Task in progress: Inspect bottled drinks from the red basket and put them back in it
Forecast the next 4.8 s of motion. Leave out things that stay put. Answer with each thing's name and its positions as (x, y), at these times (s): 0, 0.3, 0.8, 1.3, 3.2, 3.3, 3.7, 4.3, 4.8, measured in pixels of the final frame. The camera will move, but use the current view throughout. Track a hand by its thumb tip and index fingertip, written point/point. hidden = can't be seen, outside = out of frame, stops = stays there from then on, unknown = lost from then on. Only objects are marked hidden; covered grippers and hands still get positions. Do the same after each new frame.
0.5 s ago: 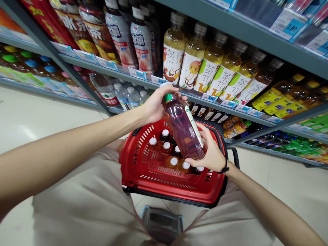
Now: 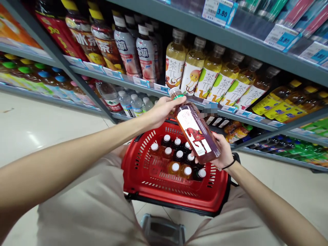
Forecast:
dark red tea bottle with white cap: (195, 129) (189, 132) (191, 134) (194, 134) (199, 137) (198, 137) (195, 139) stops
left hand: (189, 98)/(184, 106) (192, 105)/(186, 110) (187, 101)/(185, 110) (190, 106)/(188, 110) stops
right hand: (210, 133)/(193, 137) (190, 148)/(189, 140) (191, 149)/(189, 142) (199, 141)/(189, 146) unknown

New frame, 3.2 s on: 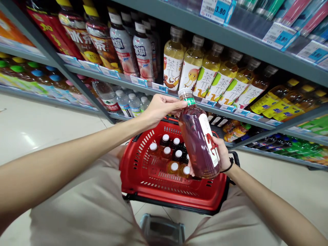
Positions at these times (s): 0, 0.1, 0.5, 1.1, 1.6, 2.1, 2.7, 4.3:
dark red tea bottle with white cap: (198, 137) (197, 137) (194, 138) (193, 138) (193, 138) (195, 138) (199, 139) (190, 136)
left hand: (188, 105)/(185, 106) (188, 105)/(186, 106) (190, 106)/(187, 109) (189, 106)/(187, 109) (189, 106)/(187, 109) (187, 101)/(185, 107) (186, 102)/(184, 108) (191, 95)/(189, 105)

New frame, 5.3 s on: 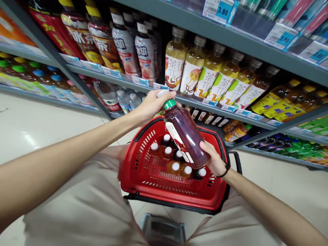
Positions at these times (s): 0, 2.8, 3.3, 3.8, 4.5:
dark red tea bottle with white cap: (184, 134) (163, 165) stops
left hand: (176, 93)/(174, 100) (170, 165)/(160, 164) unknown
right hand: (198, 143)/(191, 142) (192, 167)/(197, 166) stops

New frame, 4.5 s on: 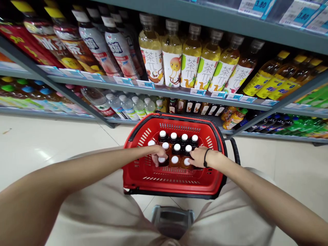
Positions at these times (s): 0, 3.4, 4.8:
dark red tea bottle with white cap: (163, 161) (156, 160) (156, 160)
left hand: (168, 162)/(163, 163) (163, 101)/(149, 109) (161, 106)/(163, 103)
right hand: (188, 161)/(193, 158) (187, 124)/(178, 133) (182, 131)/(173, 139)

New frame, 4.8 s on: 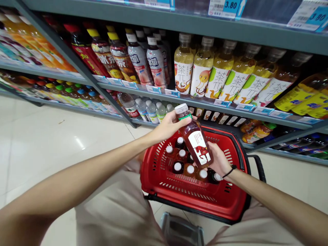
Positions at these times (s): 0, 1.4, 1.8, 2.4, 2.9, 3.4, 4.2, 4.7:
dark red tea bottle with white cap: (196, 140) (206, 143) (203, 142) (190, 133) (189, 131) (191, 129) (197, 131) (180, 152)
left hand: (194, 119)/(192, 114) (188, 110)/(181, 115) (186, 109)/(184, 115) (171, 101)/(176, 109) (169, 96)/(172, 105) (171, 97)/(174, 104) (177, 101)/(177, 108) (184, 127)/(182, 128)
right hand: (206, 142)/(195, 150) (207, 148)/(197, 170) (218, 145)/(199, 177) (207, 148)/(202, 145) (204, 154)/(210, 135) (208, 150)/(213, 133) (221, 135)/(205, 146) (186, 184)/(190, 166)

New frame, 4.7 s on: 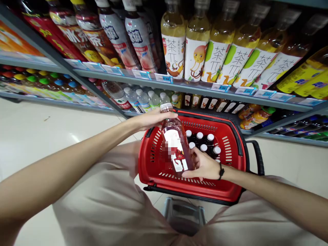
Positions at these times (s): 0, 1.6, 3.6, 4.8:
dark red tea bottle with white cap: (176, 143) (169, 150) hidden (167, 155)
left hand: (179, 116)/(176, 118) (167, 155)/(169, 150) (173, 161)/(174, 154) (178, 107)/(175, 107)
right hand: (184, 175)/(187, 156) (204, 158)/(216, 159) (206, 148)/(215, 152) (204, 158)/(211, 157)

